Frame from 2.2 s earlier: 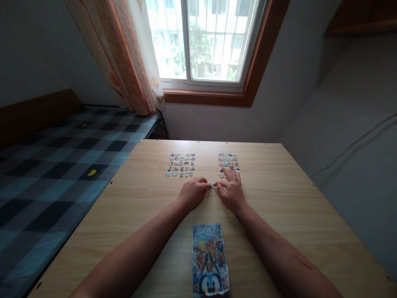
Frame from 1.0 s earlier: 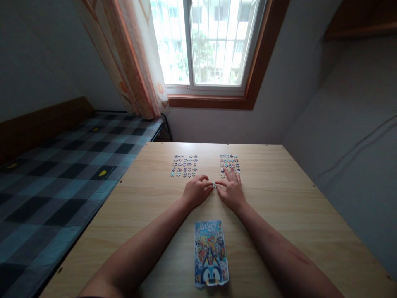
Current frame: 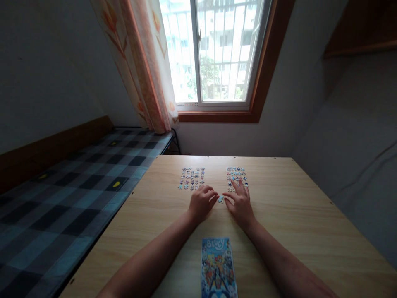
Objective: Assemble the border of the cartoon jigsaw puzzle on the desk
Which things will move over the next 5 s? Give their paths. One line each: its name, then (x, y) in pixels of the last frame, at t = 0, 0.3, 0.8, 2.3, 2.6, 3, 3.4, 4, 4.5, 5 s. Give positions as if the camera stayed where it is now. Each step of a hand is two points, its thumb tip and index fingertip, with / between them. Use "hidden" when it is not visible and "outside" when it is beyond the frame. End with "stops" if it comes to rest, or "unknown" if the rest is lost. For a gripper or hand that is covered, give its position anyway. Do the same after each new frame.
pale blue patterned puzzle piece: (198, 169) hidden hidden (212, 202) (213, 202) (213, 202) (219, 203) stops
left hand: (218, 195)/(217, 196) (201, 174)/(200, 174) (199, 172)/(199, 168) (211, 203)/(213, 198) (213, 204)/(215, 201) (214, 204)/(214, 201) (219, 206)/(221, 202) (221, 205)/(222, 203) (216, 202)/(218, 200) (217, 203)/(218, 203)
right hand: (226, 199)/(222, 195) (229, 195)/(225, 190) (232, 193)/(226, 185) (230, 197)/(223, 195) (229, 199)/(223, 197) (226, 198)/(221, 195) (224, 200)/(220, 197) (224, 200)/(220, 198) (230, 197)/(225, 194) (226, 201)/(223, 200)

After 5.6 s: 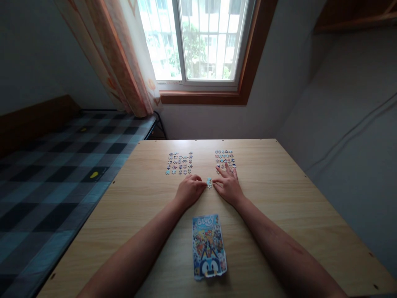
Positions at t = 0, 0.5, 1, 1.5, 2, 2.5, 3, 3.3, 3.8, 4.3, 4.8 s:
multicolored puzzle piece: (180, 172) (180, 172) (180, 172) (180, 172) (180, 172) (180, 172) (180, 172) (180, 172) (180, 172) (180, 172) (188, 179)
left hand: (206, 186)/(207, 186) (202, 183)/(197, 191) (199, 188)/(195, 194) (198, 191)/(198, 195) (195, 190)/(200, 191) (194, 195)/(196, 195) (194, 193)/(196, 196) (192, 190)/(194, 194) (194, 191)/(195, 194) (197, 190)/(200, 194) (179, 174)/(180, 173)
right hand: (214, 184)/(211, 184) (216, 180)/(216, 184) (218, 179)/(218, 186) (221, 178)/(218, 182) (220, 178)/(217, 182) (220, 178)/(218, 183) (220, 179)/(217, 185) (219, 180)/(218, 188) stops

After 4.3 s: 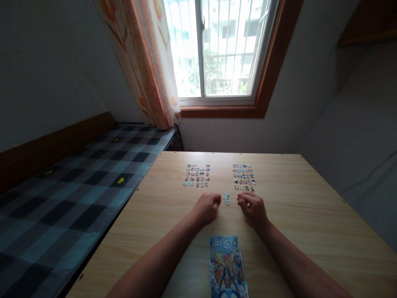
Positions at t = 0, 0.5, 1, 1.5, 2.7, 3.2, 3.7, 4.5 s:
multicolored puzzle piece: (197, 185) (205, 193) (214, 201) (224, 210) (227, 206) (229, 204) stops
left hand: (216, 204)/(218, 208) (198, 185)/(198, 184) (197, 194)/(196, 197) (221, 210)/(220, 216) (222, 208)/(225, 207) (224, 204)/(227, 204) (226, 206)/(228, 205) (229, 205)/(229, 205)
right hand: (239, 196)/(240, 207) (240, 196)/(241, 207) (239, 196)/(241, 207) (241, 194)/(242, 205) (235, 197)/(230, 195) (237, 198)/(229, 196) (231, 201)/(228, 199) (233, 198)/(230, 195)

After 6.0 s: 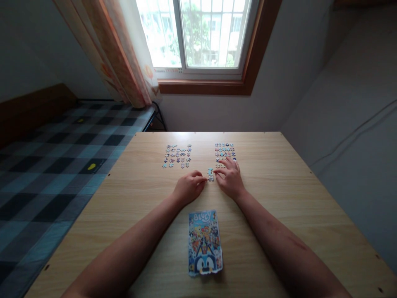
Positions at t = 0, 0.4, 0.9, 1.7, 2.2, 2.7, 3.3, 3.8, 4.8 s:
dark blue patterned puzzle piece: (169, 147) (169, 147) (169, 147) (153, 153) (161, 175) (195, 188) (209, 184) (211, 181) (212, 181)
left hand: (205, 182)/(208, 181) (205, 183)/(208, 182) (187, 170)/(191, 168) (154, 152)/(153, 154) (161, 177)/(165, 178) (189, 190)/(200, 188) (203, 187)/(214, 182) (207, 183)/(214, 178) (210, 184)/(211, 183)

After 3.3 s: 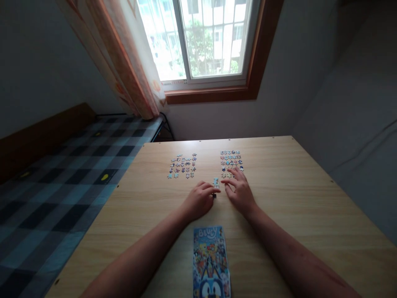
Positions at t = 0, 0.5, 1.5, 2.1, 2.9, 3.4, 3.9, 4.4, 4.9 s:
left hand: (209, 198)/(220, 193) (213, 194)/(220, 188) (216, 194)/(217, 194) (217, 195)/(217, 196) (208, 187)/(207, 190) stops
right hand: (227, 185)/(221, 182) (227, 185)/(221, 183) (220, 190)/(217, 187) (220, 190)/(217, 187) (228, 184)/(223, 176) stops

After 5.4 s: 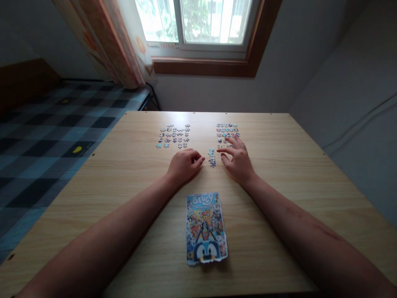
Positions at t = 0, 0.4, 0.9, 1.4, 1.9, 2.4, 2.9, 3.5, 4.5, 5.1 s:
left hand: (203, 158)/(200, 163) (203, 158)/(201, 163) (202, 161)/(201, 166) (202, 162)/(203, 165) (202, 163)/(202, 165) (202, 161)/(202, 164) (175, 136)/(176, 137) (177, 136)/(175, 139) stops

